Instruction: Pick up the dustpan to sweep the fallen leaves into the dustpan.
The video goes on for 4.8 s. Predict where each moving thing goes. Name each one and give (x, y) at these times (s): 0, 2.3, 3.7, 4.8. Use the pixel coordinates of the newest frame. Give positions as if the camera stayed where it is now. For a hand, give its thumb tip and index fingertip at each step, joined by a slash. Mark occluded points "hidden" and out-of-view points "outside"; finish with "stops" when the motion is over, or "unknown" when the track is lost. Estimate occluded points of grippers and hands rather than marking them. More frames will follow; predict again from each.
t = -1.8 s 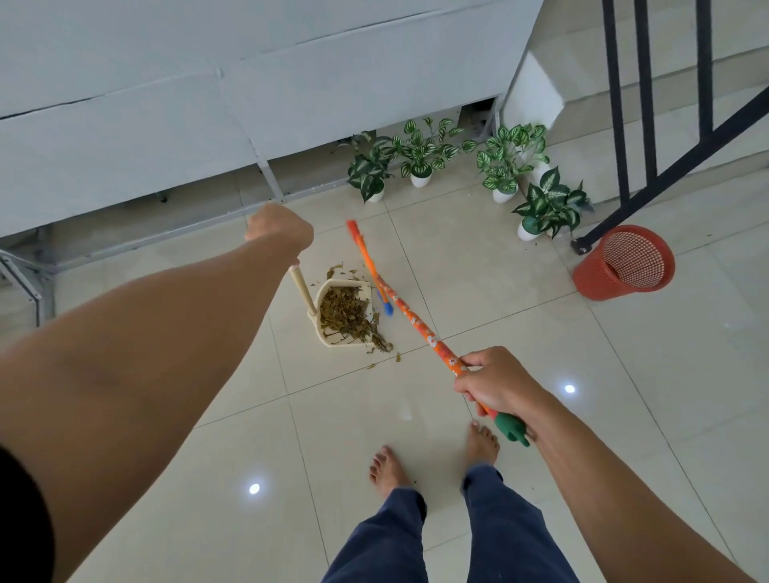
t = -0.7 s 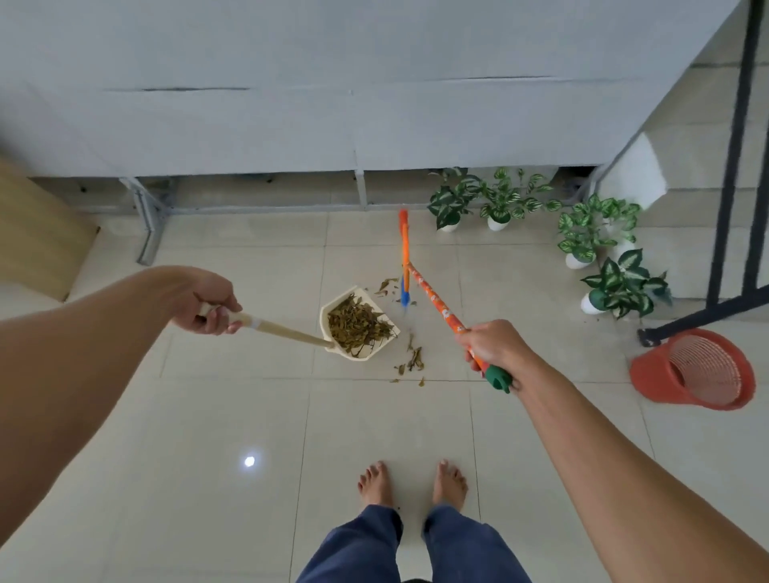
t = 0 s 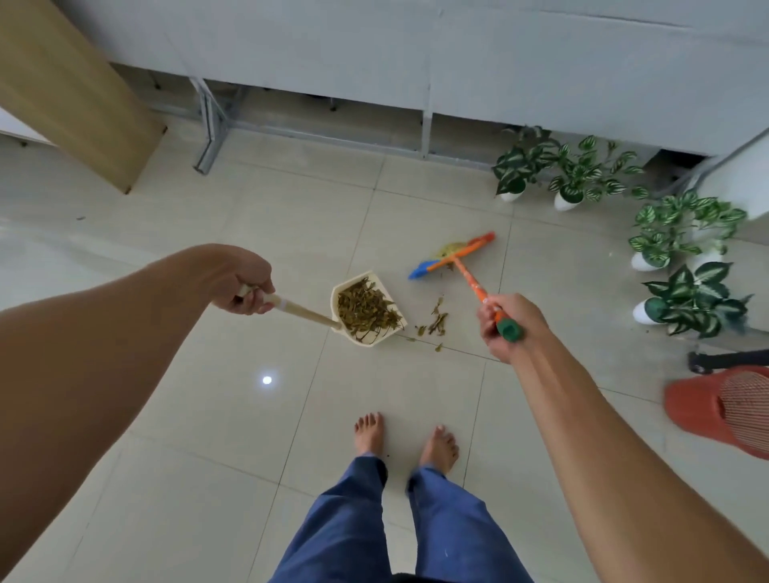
cream long-handled dustpan: (362, 311) (382, 398) hidden hidden
orange broom with multicolored bristles: (471, 281) (506, 382) (550, 376) (542, 365)
pile of dry leaves: (365, 309) (388, 396) hidden hidden
left hand: (263, 292)/(265, 307) (264, 357)/(264, 372) unknown
right hand: (483, 311)/(474, 298) (540, 429)/(532, 429) (617, 450)/(613, 450) (574, 428)/(574, 430)

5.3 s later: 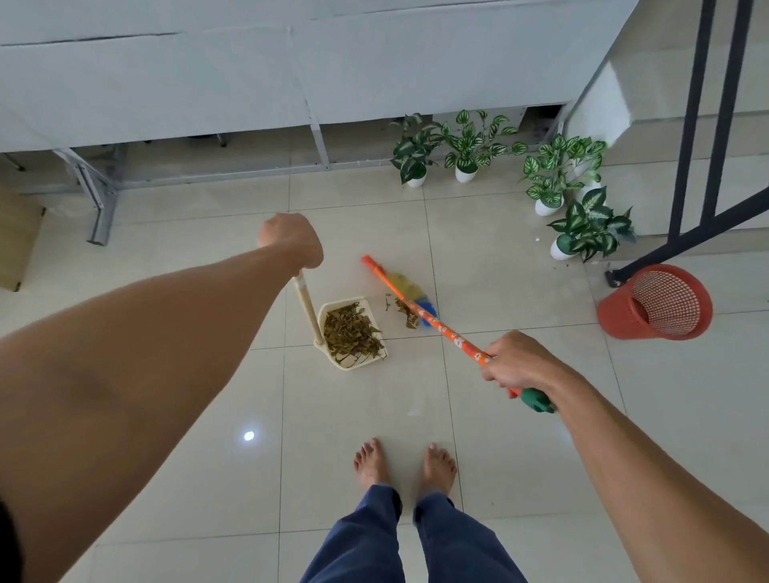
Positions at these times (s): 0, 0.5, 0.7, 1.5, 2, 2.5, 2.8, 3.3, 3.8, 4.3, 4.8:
orange broom with multicolored bristles: (441, 328) (435, 340) (408, 357) (409, 342) (397, 336) (391, 339) (353, 364) (342, 306) (321, 341) (312, 372) (318, 350)
right hand: (493, 376)/(494, 379) (480, 398)/(480, 402) (465, 405)/(457, 404) (483, 401)/(471, 395) (438, 384)/(441, 386) (437, 390)/(435, 390) (413, 405)/(405, 402) (399, 342)/(400, 345) (390, 371)/(373, 359) (373, 396)/(364, 390) (366, 388)/(368, 389)

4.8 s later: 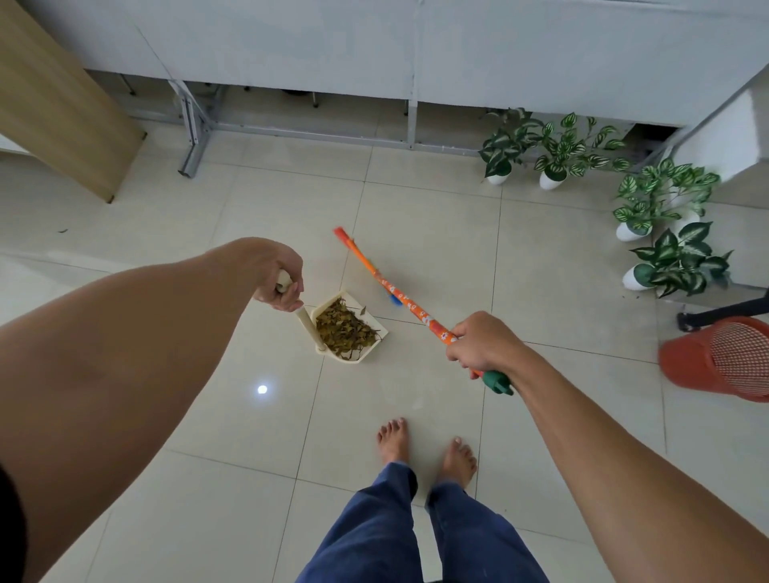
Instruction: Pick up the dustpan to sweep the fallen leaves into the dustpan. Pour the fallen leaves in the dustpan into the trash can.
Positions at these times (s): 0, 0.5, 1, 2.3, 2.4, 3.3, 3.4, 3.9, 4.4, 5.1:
orange broom with multicolored bristles: (416, 310) (412, 324) (447, 305) outside outside outside outside outside outside outside
pile of dry leaves: hidden hidden hidden (744, 434) outside outside outside outside outside outside
right hand: (457, 356)/(456, 358) (478, 373)/(463, 367) (487, 369)/(484, 371) outside outside outside outside outside outside outside

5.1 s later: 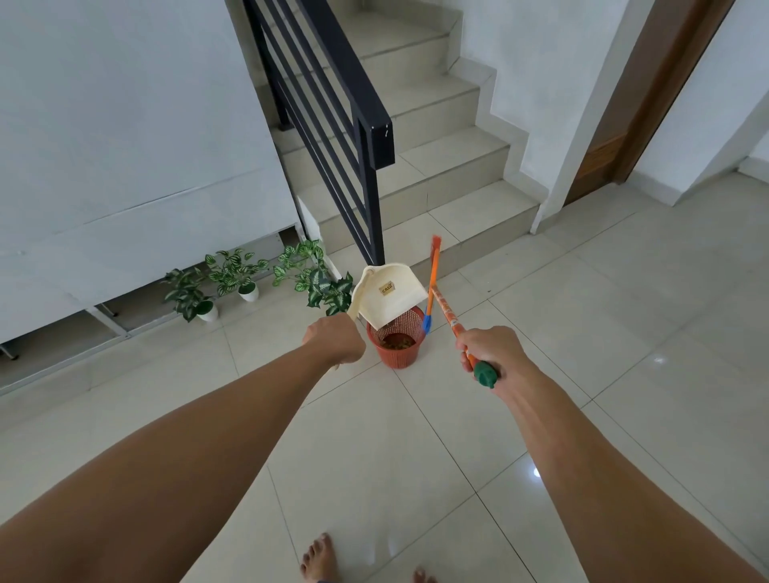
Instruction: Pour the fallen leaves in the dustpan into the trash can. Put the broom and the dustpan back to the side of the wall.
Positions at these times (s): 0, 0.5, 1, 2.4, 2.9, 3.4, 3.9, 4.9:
cream long-handled dustpan: (383, 296) (328, 329) (126, 432) outside outside outside outside outside
orange broom with multicolored bristles: (449, 316) (401, 331) (204, 419) outside outside outside outside outside
left hand: (342, 342)/(344, 339) (270, 344)/(267, 348) (44, 451)/(32, 462) outside outside outside outside outside
right hand: (461, 348)/(458, 346) (413, 356)/(410, 349) (220, 449)/(220, 431) outside outside outside outside outside

